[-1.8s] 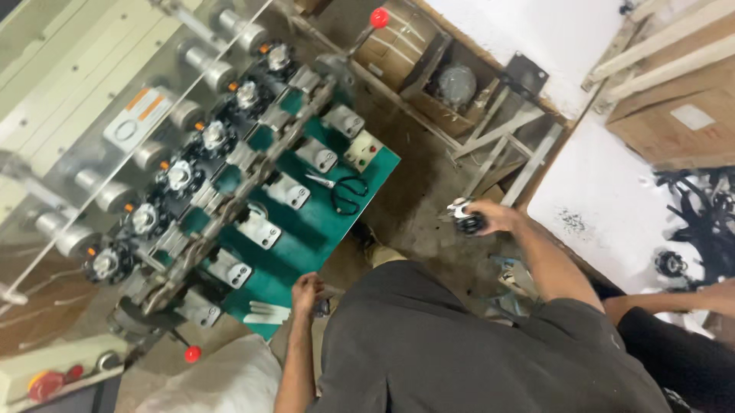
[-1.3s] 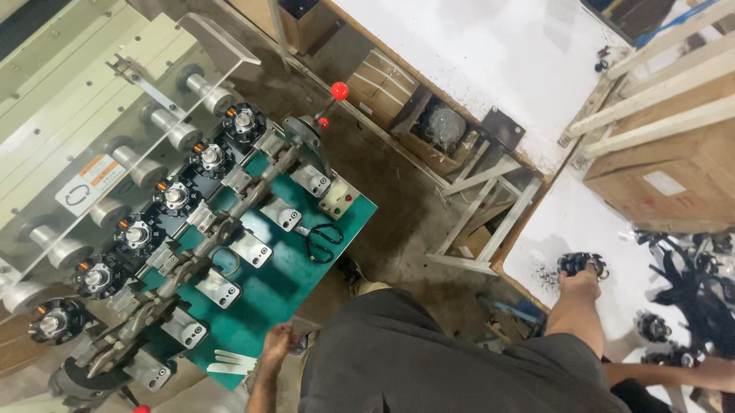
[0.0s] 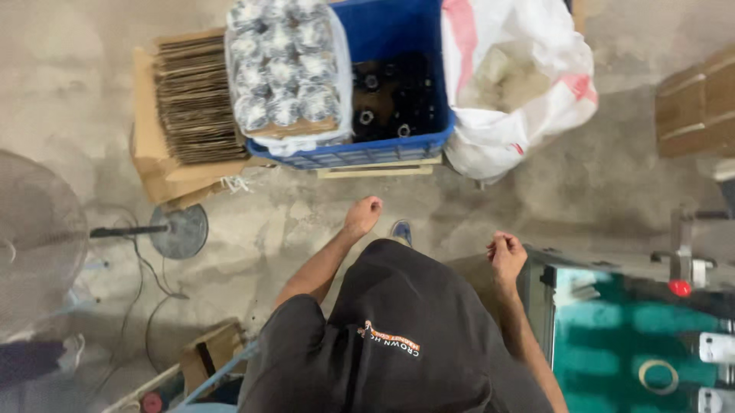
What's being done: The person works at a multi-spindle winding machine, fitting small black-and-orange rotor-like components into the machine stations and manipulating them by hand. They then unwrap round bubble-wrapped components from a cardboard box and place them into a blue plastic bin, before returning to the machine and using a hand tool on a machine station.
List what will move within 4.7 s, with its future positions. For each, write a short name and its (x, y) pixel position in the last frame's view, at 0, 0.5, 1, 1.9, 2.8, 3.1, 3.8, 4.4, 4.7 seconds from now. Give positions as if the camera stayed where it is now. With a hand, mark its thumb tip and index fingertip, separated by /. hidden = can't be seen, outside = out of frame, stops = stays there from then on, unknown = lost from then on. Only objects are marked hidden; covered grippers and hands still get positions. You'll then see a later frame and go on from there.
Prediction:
plastic-wrapped round component: (319, 104) (321, 111) (307, 124) hidden hidden hidden hidden hidden hidden
plastic-wrapped round component: (318, 69) (318, 69) (318, 69) (301, 74) (311, 49) (322, 21) hidden hidden hidden
plastic-wrapped round component: (315, 37) (315, 37) (315, 37) (315, 37) (315, 37) (315, 37) (315, 37) (310, 56) (311, 56)
bunch of clear plastic wrappers: hidden hidden hidden (396, 129) (395, 116) (371, 103) (388, 138) (397, 86) (407, 103)
left hand: (385, 201)/(386, 198) (325, 112)/(315, 107) (331, 147)/(325, 147) (316, 98)/(306, 105) (287, 59)/(285, 68) (289, 43)/(294, 52) (341, 103)/(338, 106) (312, 55)/(304, 63) (301, 46)/(301, 57)
right hand: (500, 225)/(496, 229) (471, 180)/(470, 183) (336, 113)/(333, 110) (382, 115)/(386, 120) (388, 101)/(392, 99) (367, 77)/(363, 76) (397, 123)/(395, 124) (400, 64)/(398, 66) (407, 67)/(412, 73)

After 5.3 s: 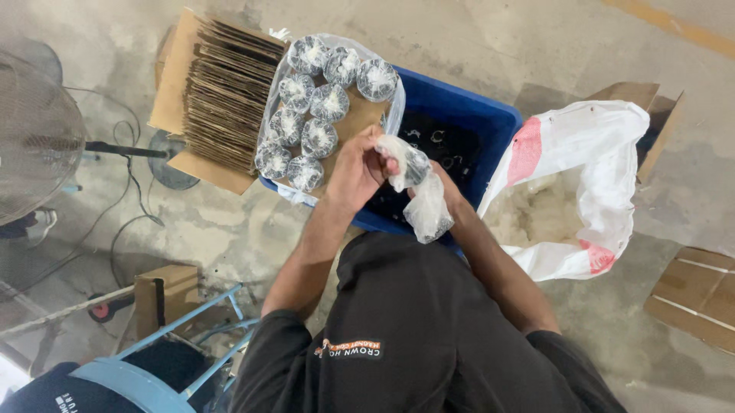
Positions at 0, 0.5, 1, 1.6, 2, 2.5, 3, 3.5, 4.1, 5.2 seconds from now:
plastic-wrapped round component: (410, 165) (410, 213) (426, 190) (404, 206) (411, 179) (408, 201) (395, 198) (405, 176) (408, 196) hidden
bunch of clear plastic wrappers: (428, 211) (442, 237) (444, 232) (444, 240) (457, 218) (441, 223) (435, 236) (423, 235) (436, 233) (443, 231)
left hand: (374, 139)/(378, 146) (405, 188)/(403, 196) (432, 220)/(430, 224) (385, 196)/(384, 202) (376, 202)/(375, 206) (388, 204)/(385, 208) (368, 184)/(369, 194) (401, 188)/(393, 175) (395, 224)/(384, 230) (380, 59)/(378, 74)
right hand: (412, 161)/(396, 155) (419, 209)/(412, 213) (435, 189)/(421, 202) (406, 209)/(394, 211) (439, 168)/(429, 173) (428, 186)/(423, 187) (413, 197)/(397, 191) (410, 189)/(408, 180) (434, 177)/(430, 186) (430, 188)/(432, 171)

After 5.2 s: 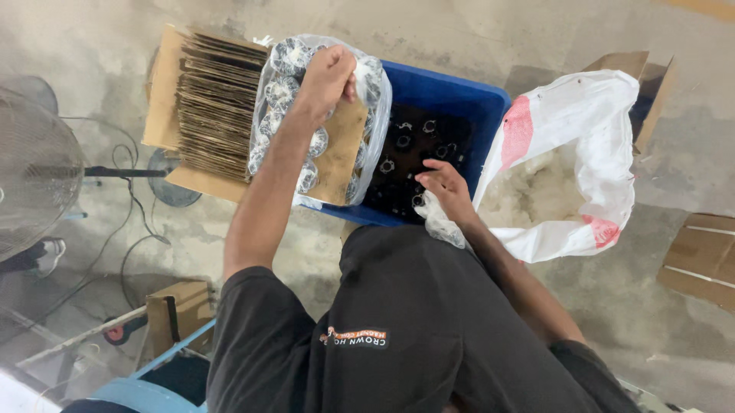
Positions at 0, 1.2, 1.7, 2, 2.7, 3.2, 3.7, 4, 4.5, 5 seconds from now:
plastic-wrapped round component: (366, 80) (418, 189) (414, 183) (406, 202) (400, 180) (406, 177) hidden hidden hidden hidden
plastic-wrapped round component: (316, 104) (316, 104) (316, 104) (316, 104) (316, 104) (316, 104) (314, 104) (319, 105) (359, 114) (397, 149)
bunch of clear plastic wrappers: (441, 220) (454, 219) (458, 205) (461, 213) (455, 218) (448, 243) (445, 219) (449, 213) (434, 190) (445, 195)
left hand: (360, 55)/(359, 70) (417, 195)/(414, 199) (392, 192)/(392, 197) (378, 192)/(378, 198) (395, 192)/(389, 183) (404, 189)/(402, 185) (326, 117)/(319, 115) (324, 106)/(318, 106) (333, 107)/(330, 109) (377, 161)/(370, 154)
right hand: (424, 178)/(424, 161) (409, 203)/(410, 204) (415, 188)/(407, 181) (416, 186)/(405, 179) (410, 184)/(412, 176) (420, 195)/(424, 169) (425, 196)/(425, 187) (434, 187)/(428, 174) (413, 166)/(401, 133) (416, 149)/(409, 139)

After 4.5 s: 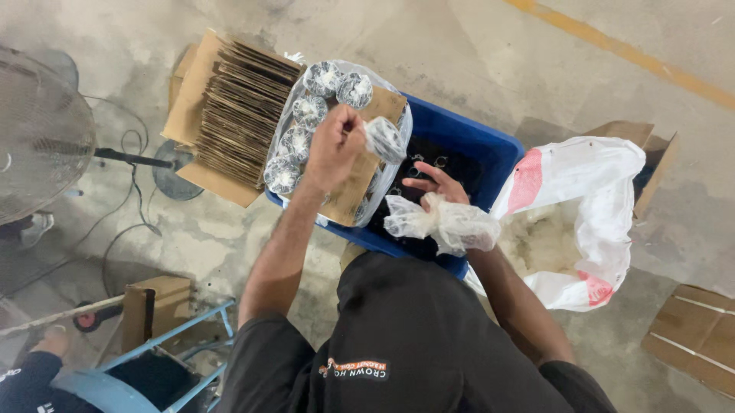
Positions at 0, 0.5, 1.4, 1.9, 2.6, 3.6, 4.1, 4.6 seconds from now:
plastic-wrapped round component: (385, 140) (414, 178) hidden hidden hidden hidden hidden hidden
plastic-wrapped round component: (329, 158) (329, 158) (329, 158) (328, 156) (394, 178) hidden hidden hidden
plastic-wrapped round component: (314, 189) (314, 189) (314, 189) (314, 189) (314, 189) (312, 189) (310, 175) (380, 192)
bunch of clear plastic wrappers: (443, 223) (452, 229) (438, 250) (440, 257) (433, 237) (439, 259) (440, 259) (420, 239)
left hand: (360, 129)/(358, 131) (393, 187)/(388, 179) (419, 205)/(416, 206) (334, 155)/(331, 161) (369, 172)/(373, 179) (309, 189)/(306, 190) (308, 184)/(303, 185) (336, 181)/(336, 183)
right hand: (427, 197)/(419, 164) (430, 181)/(425, 170) (427, 219)/(427, 211) (417, 224)/(417, 204) (415, 189)/(408, 177) (426, 231)/(427, 234) (411, 218)/(407, 218) (398, 205)/(385, 200)

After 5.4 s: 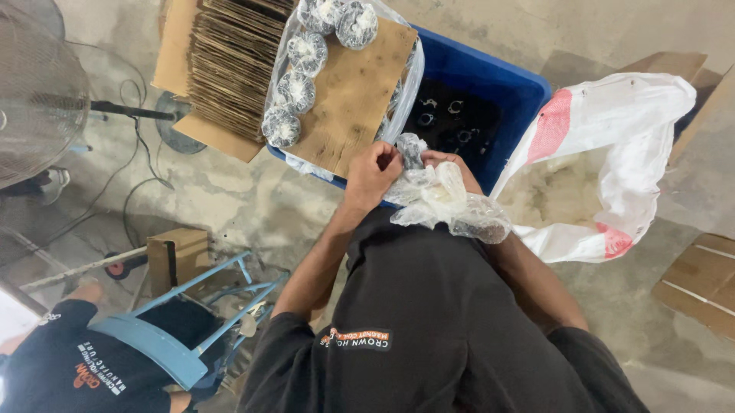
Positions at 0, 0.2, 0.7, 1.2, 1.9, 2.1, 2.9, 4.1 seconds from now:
bunch of clear plastic wrappers: (448, 203) (446, 201) (446, 189) (454, 162) hidden hidden hidden hidden
left hand: (400, 158)/(396, 158) (400, 151)/(395, 154) (408, 172)/(401, 171) (453, 177)/(452, 139) (411, 152)/(412, 143) (409, 150)/(408, 142) (452, 177)/(452, 157) (464, 167)/(452, 132)
right hand: (426, 160)/(417, 156) (431, 165)/(422, 153) (420, 161)/(420, 157) (479, 118)/(479, 120) (598, 193)/(600, 188) (511, 173)/(507, 168) (470, 177)/(470, 163) (457, 129)/(468, 134)

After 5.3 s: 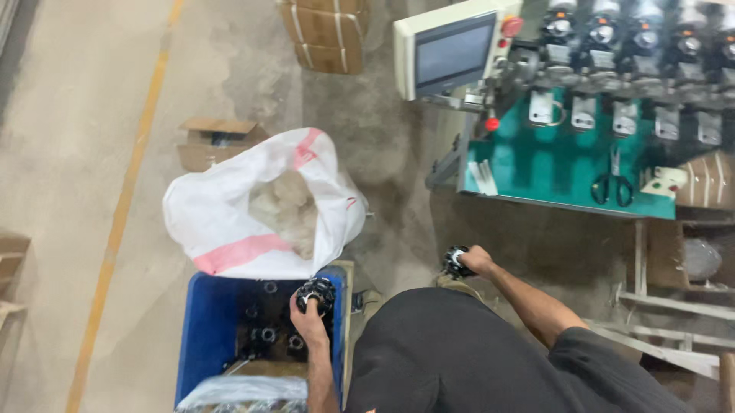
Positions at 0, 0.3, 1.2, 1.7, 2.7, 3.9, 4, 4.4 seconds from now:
black ring-shaped rotor component: (315, 297) (416, 237) (576, 161) (590, 161) stops
black ring-shaped rotor component: (458, 262) (560, 280) (591, 186) (617, 187) hidden (652, 175) stops
left hand: (312, 296)/(306, 286) (408, 229)/(402, 224) (563, 172)/(556, 146) (601, 172)/(611, 175) (599, 193)/(607, 170) (611, 177)/(596, 164) (569, 179)/(576, 155) (596, 191)/(574, 170)
right hand: (455, 256)/(461, 263) (553, 267)/(551, 277) (588, 180)/(595, 177) (621, 202)/(612, 206) (656, 205)/(642, 205) (640, 196)/(626, 189) (627, 204)/(614, 202) (573, 208)/(561, 207)

